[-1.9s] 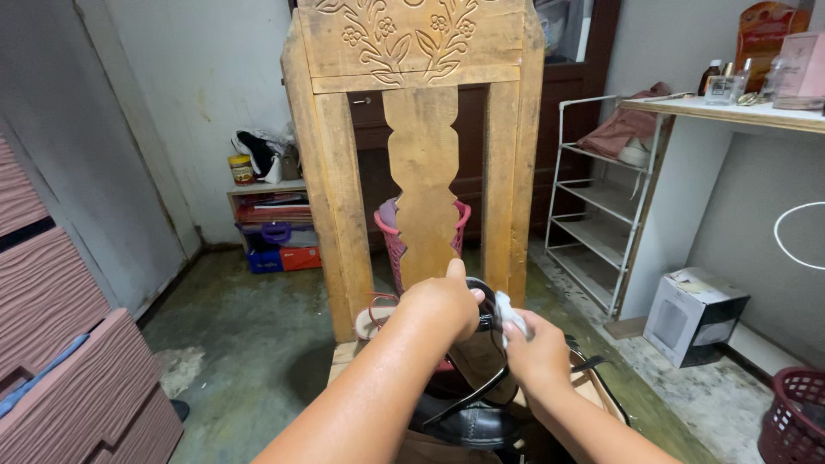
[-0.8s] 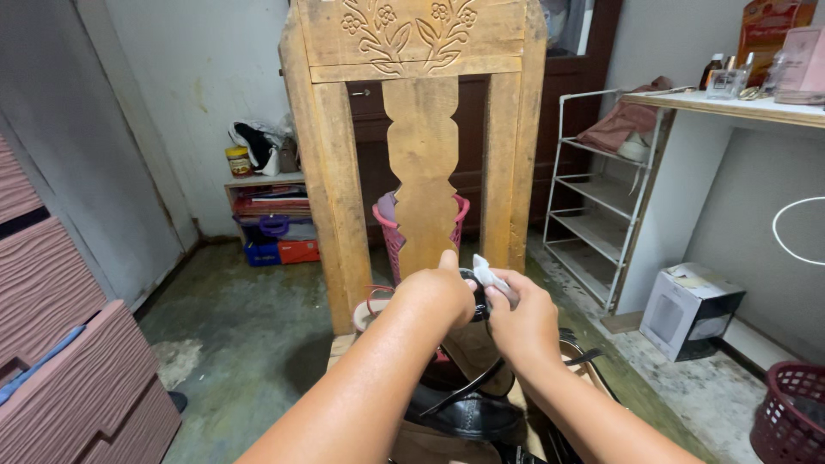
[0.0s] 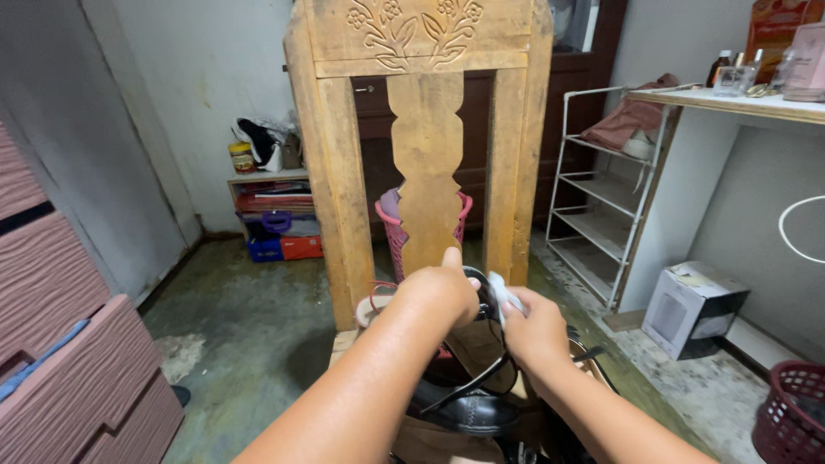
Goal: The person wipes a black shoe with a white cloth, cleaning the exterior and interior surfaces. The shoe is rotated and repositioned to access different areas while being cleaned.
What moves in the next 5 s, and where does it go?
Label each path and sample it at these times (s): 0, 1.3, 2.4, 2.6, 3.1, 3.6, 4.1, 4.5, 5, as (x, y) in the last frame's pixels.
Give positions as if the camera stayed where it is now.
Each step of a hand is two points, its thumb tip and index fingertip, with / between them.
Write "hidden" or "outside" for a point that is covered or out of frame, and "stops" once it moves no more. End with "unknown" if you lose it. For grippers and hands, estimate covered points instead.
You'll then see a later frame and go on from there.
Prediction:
white cloth: (504, 296) (489, 278) (509, 316) (504, 306) (504, 303) (503, 313) (510, 329) (510, 328) (506, 308)
left hand: (471, 291)/(445, 266) (468, 291)/(444, 270) (456, 302)/(447, 264) (457, 304)/(446, 265) (460, 298)/(442, 266) (452, 311)/(438, 272) (454, 310)/(443, 268) (462, 301)/(445, 268) (466, 298)/(443, 268)
right hand: (506, 305)/(503, 297) (491, 289)/(490, 270) (507, 321)/(506, 309) (509, 318)/(505, 305) (507, 315)/(503, 302) (507, 326)/(507, 312) (509, 336)/(506, 330) (508, 333)/(505, 326) (509, 318)/(504, 309)

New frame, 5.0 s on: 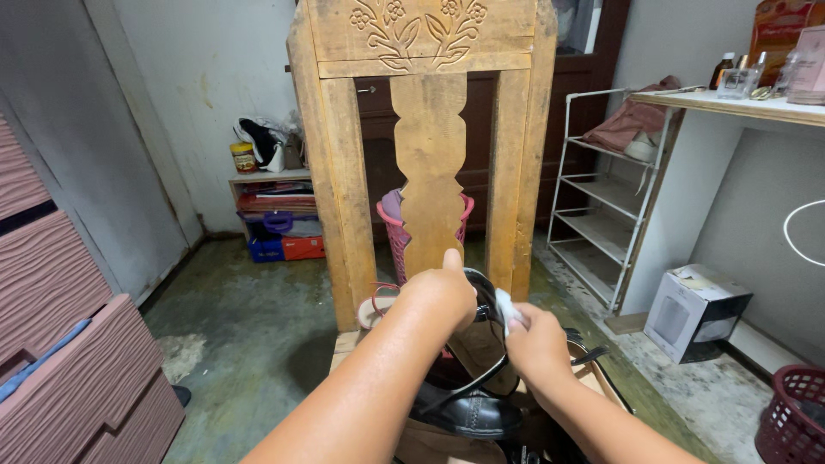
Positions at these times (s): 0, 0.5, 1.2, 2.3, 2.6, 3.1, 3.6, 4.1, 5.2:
black patent shoe with strap: (478, 334) (478, 332) (472, 327) (485, 330) (476, 329) (476, 324) (470, 322) (477, 317) (493, 323)
white cloth: (508, 311) (505, 302) (494, 272) (515, 263) (496, 261) (488, 297) (492, 303) (475, 326) (503, 243)
left hand: (467, 301)/(445, 270) (469, 298)/(445, 269) (468, 272)/(452, 270) (480, 272)/(471, 280) (485, 280)/(470, 277) (490, 264)/(459, 276) (486, 257)/(462, 284) (473, 300)/(473, 287) (491, 251)/(470, 276)
right hand: (510, 321)/(505, 311) (509, 313)/(504, 305) (486, 280)/(495, 265) (510, 275)/(517, 269) (495, 282)/(501, 269) (473, 308)/(485, 297) (480, 307)/(491, 294) (459, 326)/(467, 317) (504, 255)/(508, 238)

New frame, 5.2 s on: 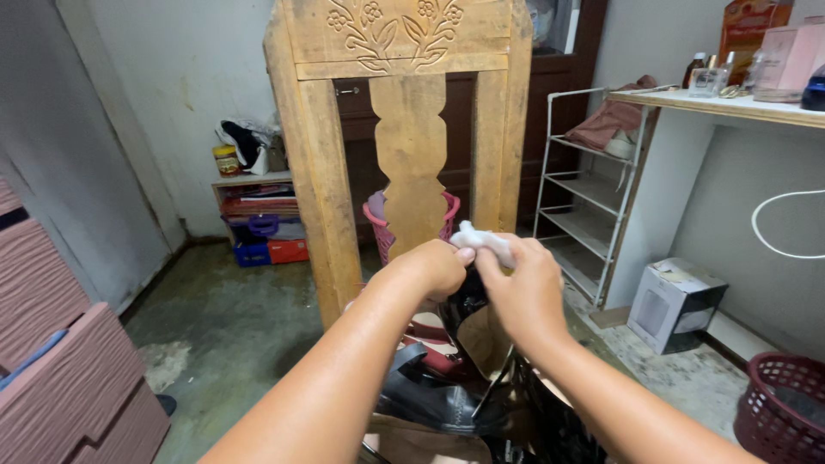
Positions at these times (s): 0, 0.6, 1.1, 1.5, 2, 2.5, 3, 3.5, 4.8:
black patent shoe with strap: (477, 320) (482, 318) (481, 316) (481, 316) (477, 322) (473, 325) (471, 328) (467, 324) (454, 342)
white cloth: (483, 241) (510, 262) (505, 256) (505, 262) (494, 264) (485, 274) (485, 270) (471, 253) (493, 345)
left hand: (474, 249)/(454, 274) (477, 251)/(454, 275) (471, 250)/(457, 269) (473, 251)/(454, 273) (474, 248)/(459, 273) (472, 248)/(458, 272) (468, 250)/(456, 271) (459, 261)/(430, 275) (448, 284)/(422, 286)
right hand: (485, 253)/(489, 236) (504, 267)/(511, 260) (499, 266)/(499, 255) (501, 267)/(508, 258) (493, 272)/(507, 266) (481, 285)/(495, 274) (480, 280)/(490, 268) (474, 269)/(469, 254) (490, 351)/(490, 342)

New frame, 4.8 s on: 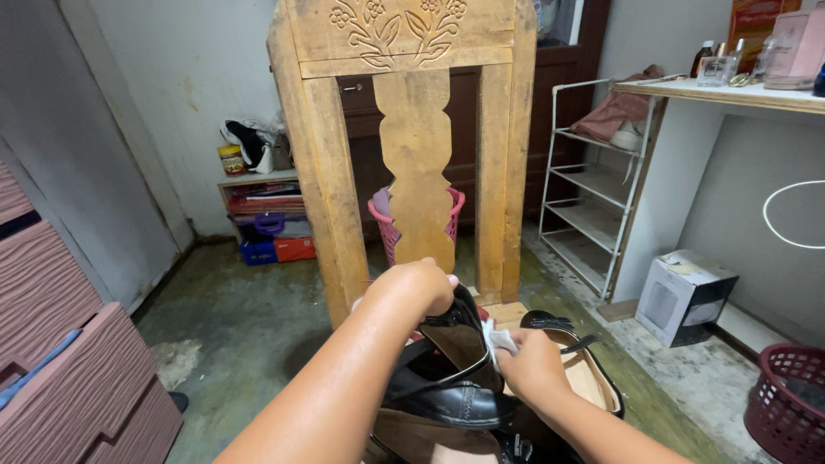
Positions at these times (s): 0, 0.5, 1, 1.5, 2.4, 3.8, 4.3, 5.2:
black patent shoe with strap: (459, 338) (461, 340) (462, 341) (463, 342) (453, 337) (459, 338) (470, 344) (477, 333)
left hand: (452, 280)/(426, 283) (451, 290)/(429, 277) (449, 291)/(429, 279) (453, 296)/(431, 286) (442, 295)/(422, 282) (443, 297)/(421, 284) (452, 292)/(431, 286) (463, 290)/(445, 279)

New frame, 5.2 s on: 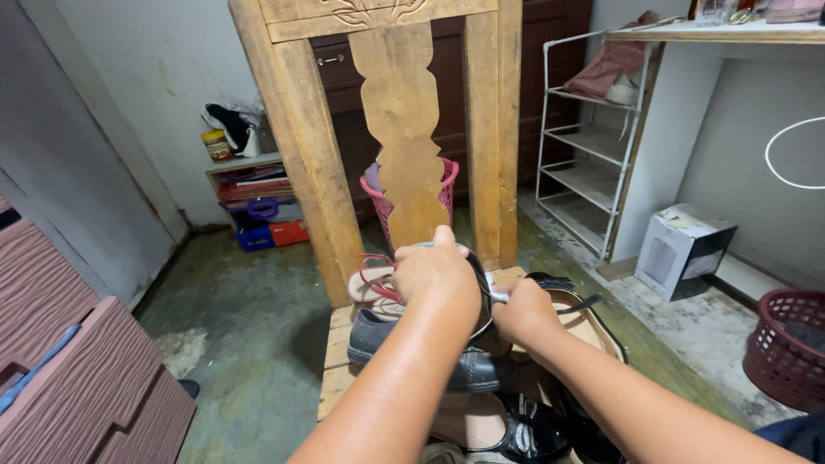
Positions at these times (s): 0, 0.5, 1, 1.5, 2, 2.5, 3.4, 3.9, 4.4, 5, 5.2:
black patent shoe with strap: (478, 296) (465, 311) (432, 328) (434, 341) (431, 343) (438, 339) stops
white cloth: (496, 291) (482, 281) (485, 309) (461, 315) (449, 318) (459, 315) (460, 319) (447, 315) stops
left hand: (461, 254)/(442, 245) (442, 259)/(425, 257) (374, 317)/(378, 315) (373, 334)/(379, 326) stops
right hand: (499, 307)/(493, 288) (482, 291)/(488, 318) (493, 314)/(493, 306) (478, 335)/(466, 306) (424, 338)/(454, 305) (442, 343)/(471, 302) (455, 346)/(462, 306) (464, 352)/(439, 315) (474, 377)/(434, 318) stops

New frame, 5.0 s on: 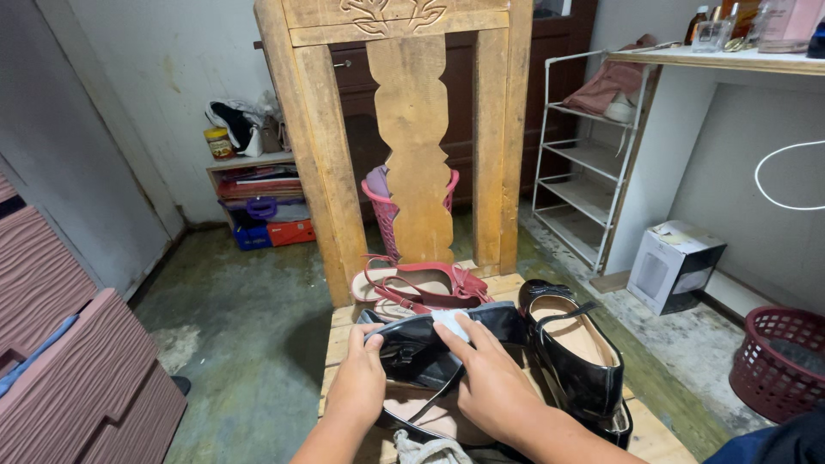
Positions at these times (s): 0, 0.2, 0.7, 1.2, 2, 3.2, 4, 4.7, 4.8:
white cloth: (450, 322) (450, 323) (450, 323) (450, 323) (463, 315) (437, 314) (431, 313) (469, 317) (446, 311)
right hand: (474, 381)/(437, 322) (474, 382)/(438, 322) (475, 382)/(437, 323) (476, 382)/(438, 321) (483, 379)/(458, 311) (466, 373)/(435, 314) (460, 377)/(430, 319) (478, 370)/(474, 315) (460, 363)/(442, 313)

